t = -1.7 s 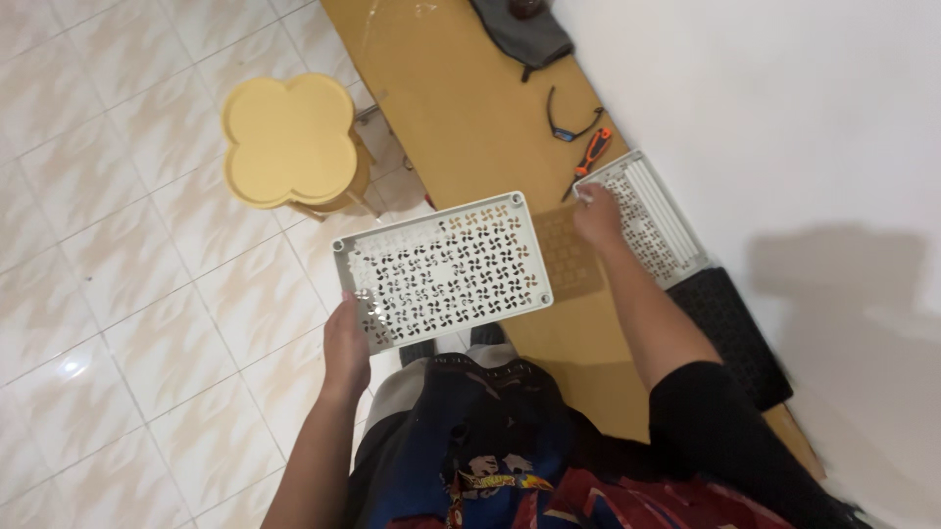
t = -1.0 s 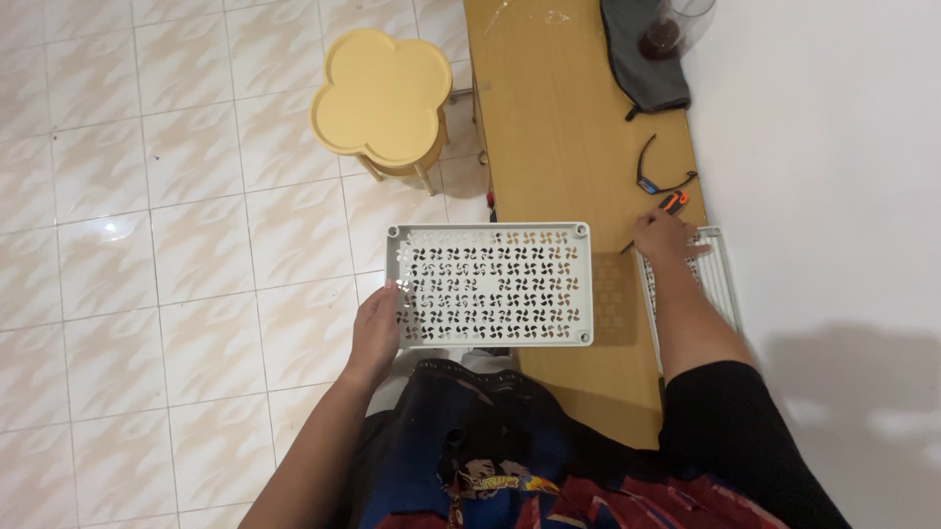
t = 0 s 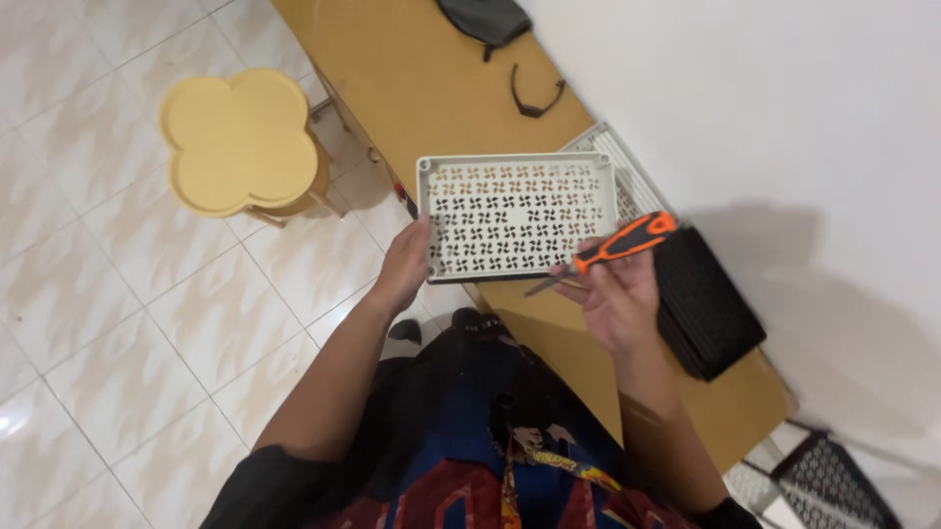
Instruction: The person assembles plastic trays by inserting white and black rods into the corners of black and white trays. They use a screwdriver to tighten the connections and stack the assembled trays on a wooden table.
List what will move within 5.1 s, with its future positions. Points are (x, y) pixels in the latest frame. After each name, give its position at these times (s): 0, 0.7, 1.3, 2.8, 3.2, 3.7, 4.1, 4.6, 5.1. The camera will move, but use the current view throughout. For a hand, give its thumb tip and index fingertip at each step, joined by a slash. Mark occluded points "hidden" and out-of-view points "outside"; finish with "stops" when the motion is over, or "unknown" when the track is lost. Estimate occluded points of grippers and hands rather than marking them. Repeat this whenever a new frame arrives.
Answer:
two-tier rack with white top tray and black bottom tray: (518, 216) (542, 207) (535, 208) (541, 208) (546, 214) stops
orange and black screwdriver: (615, 247) (493, 236) (485, 233) (485, 250) (490, 238) (476, 238) (478, 229) stops
left hand: (424, 219)/(447, 229) (463, 203)/(482, 219) (463, 202)/(479, 216) (463, 202)/(462, 235) (467, 209)/(476, 230) stops
right hand: (597, 265)/(618, 222) (477, 252)/(498, 217) (458, 246)/(466, 225) (459, 262)/(459, 242) (474, 262)/(460, 250) (459, 267)/(463, 259) (470, 261)/(459, 243) (478, 251)/(460, 234) (480, 252)/(465, 239)

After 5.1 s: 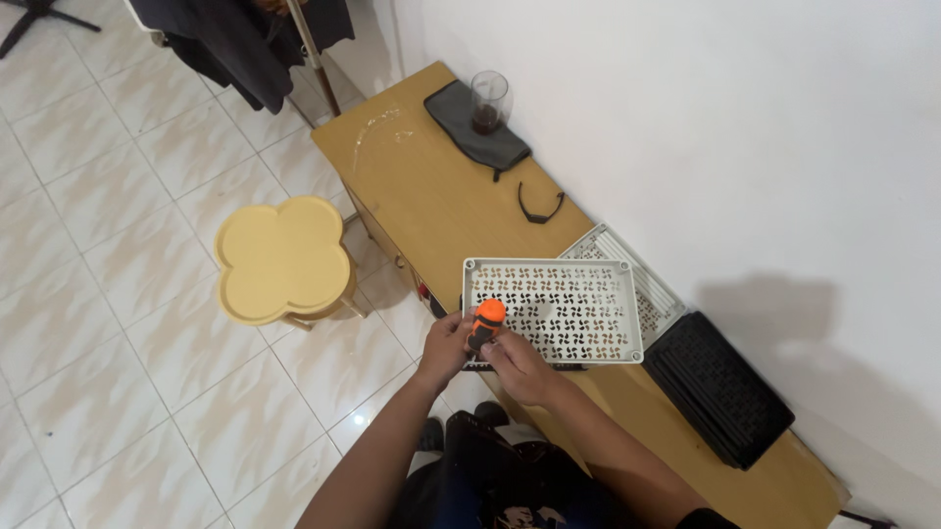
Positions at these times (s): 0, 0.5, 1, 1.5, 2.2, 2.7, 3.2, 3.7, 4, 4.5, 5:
orange and black screwdriver: (485, 323) (495, 323) (487, 328) (499, 323) (492, 247) (515, 228) (527, 219) (463, 255) (485, 228) (482, 222) (477, 229)
left hand: (472, 311)/(486, 326) (476, 310)/(487, 325) (471, 312)/(483, 322) (475, 312)/(485, 320) (479, 309)/(486, 321) (478, 314)/(484, 322) (473, 320)/(449, 284) (474, 308)/(450, 270) stops
right hand: (484, 348)/(469, 336) (480, 354)/(477, 345) (470, 354)/(473, 342) (475, 349)/(475, 335) (478, 261)/(482, 250) (484, 244)/(486, 230) (497, 241)/(500, 226) (455, 269)/(465, 252) (461, 250)/(473, 234) (462, 251)/(478, 238) (466, 255)/(480, 238)

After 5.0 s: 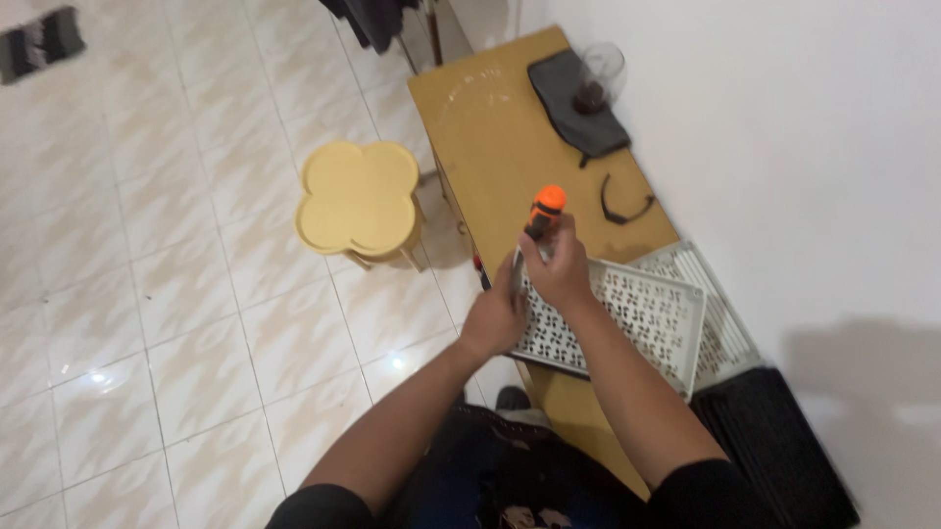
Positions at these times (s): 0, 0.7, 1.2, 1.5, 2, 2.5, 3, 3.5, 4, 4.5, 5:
two-tier rack with white top tray and black bottom tray: (606, 323) (569, 307) (557, 281) (564, 282) (568, 284) (568, 280) (577, 276) (574, 283) (572, 283) (571, 280) (563, 259)
orange and black screwdriver: (543, 215) (760, 302) (737, 317) (723, 301) (707, 293) (687, 293) (748, 330) (663, 375) (622, 361) (640, 380) (650, 417)
left hand: (523, 296)/(511, 249) (514, 256)/(512, 216) (605, 294)/(610, 257) (635, 355)/(646, 286) (640, 356)/(650, 286) (642, 352)/(653, 282) (604, 382)/(616, 338) (596, 394)/(599, 370) (585, 384)/(587, 366) (591, 381)/(599, 364) (550, 337)/(568, 340)
right hand: (525, 239)/(543, 224) (715, 304)/(728, 295) (699, 319)/(707, 310) (688, 307)/(695, 299) (666, 301)/(691, 295) (664, 304)/(679, 285) (701, 326)/(721, 315) (623, 381)/(636, 365) (592, 359)/(612, 367) (603, 370)/(606, 364) (637, 422)/(636, 430)

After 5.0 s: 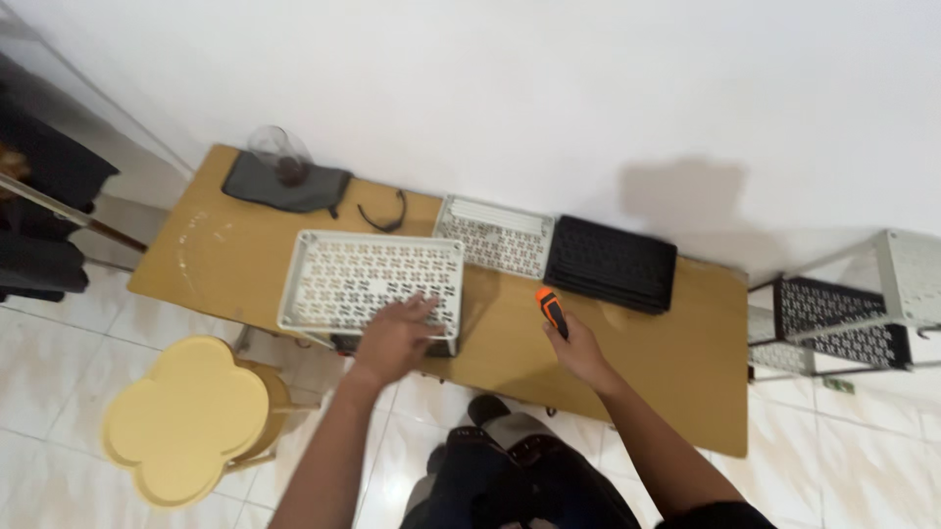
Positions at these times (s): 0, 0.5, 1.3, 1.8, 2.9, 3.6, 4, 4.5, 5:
two-tier rack with white top tray and black bottom tray: (375, 285) (359, 266) (290, 251) (263, 238) (291, 187) stops
orange and black screwdriver: (553, 313) (596, 335) (600, 336) (601, 335) (586, 330) (436, 222) (431, 185) (433, 164) (431, 184)
left hand: (428, 342)/(442, 331) (395, 329)/(413, 324) (282, 340)/(296, 323) (303, 308)/(294, 284) (374, 377)/(352, 340) (438, 455)/(411, 431) (455, 465)/(426, 450) (455, 458)/(429, 441) (455, 437)/(433, 413)
right hand: (548, 326)/(555, 330) (594, 349)/(604, 336) (604, 343)/(606, 324) (602, 341)/(609, 311) (596, 355)/(595, 348) (468, 232)/(466, 232) (464, 197)/(464, 196) (461, 188)/(470, 185) (494, 272)/(491, 264)

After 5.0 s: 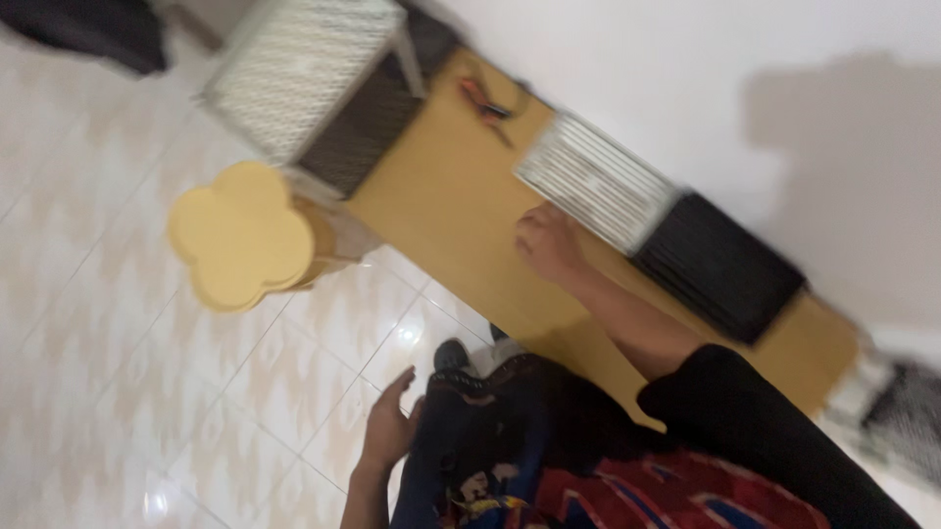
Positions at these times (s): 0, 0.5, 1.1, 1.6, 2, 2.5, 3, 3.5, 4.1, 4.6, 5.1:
black perforated tray: (719, 266) (719, 266) (712, 278) (637, 281) (489, 325) (477, 355) (487, 368) (492, 373) (500, 365) (502, 364) (474, 340)
bunch of black rods: hidden (682, 288) (678, 271) (658, 243) (487, 269) (476, 295) (483, 317) (492, 323) (516, 323) (555, 291) (640, 228)
left hand: (422, 398)/(408, 366) (466, 367)/(469, 338) (476, 380)/(480, 356) (459, 374)/(461, 350) (440, 335)/(422, 307) (447, 356)/(448, 337) (456, 373)/(455, 355) (458, 372)/(457, 354) (460, 368)/(460, 347) (459, 364)/(462, 343) (439, 360)/(438, 340)
right hand: (521, 240)/(520, 230) (679, 322)/(688, 309) (680, 316)/(681, 308) (625, 318)/(628, 312) (546, 344)/(533, 337) (511, 351)/(487, 306) (503, 330)/(479, 300) (513, 331)/(496, 300) (517, 326)/(514, 300) (545, 294)/(549, 279) (625, 228)/(640, 204)

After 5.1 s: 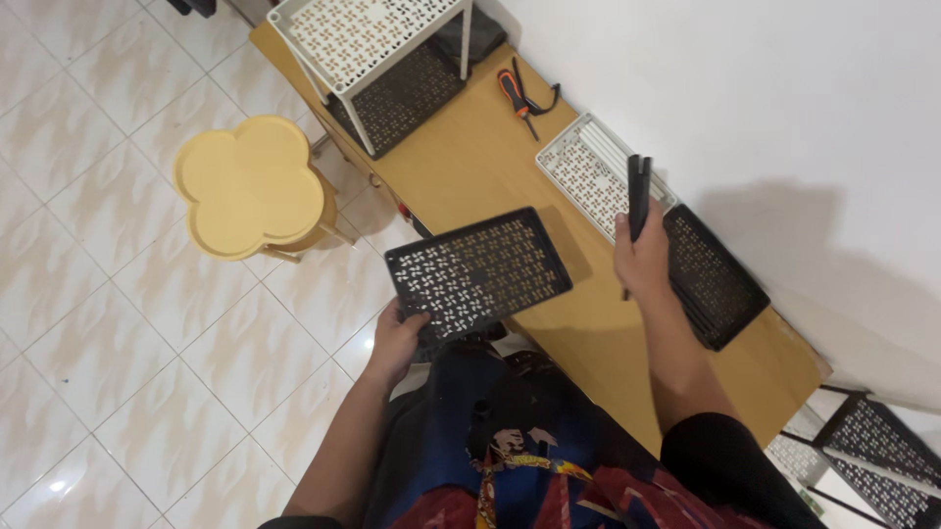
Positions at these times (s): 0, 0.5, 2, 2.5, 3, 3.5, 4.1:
black perforated tray: (478, 275) (467, 264) (472, 236) (493, 234) (467, 222) (454, 234) (458, 222)
bunch of black rods: (637, 213) (696, 281) (704, 273) stops
single black rod: hidden hidden (496, 270) (525, 269) (523, 278) (545, 286) (539, 283)
left hand: (426, 315)/(428, 298) (414, 308)/(415, 294) (433, 299)/(442, 305) (477, 313)/(457, 269) (441, 277)/(442, 267) (410, 276)/(424, 273) (465, 315)/(467, 305)
right hand: (621, 218)/(637, 200) (686, 285)/(703, 270) (471, 273)/(475, 273) (495, 256)/(499, 270) (509, 273)/(508, 246) (541, 292)/(540, 260) (539, 292)/(531, 279)

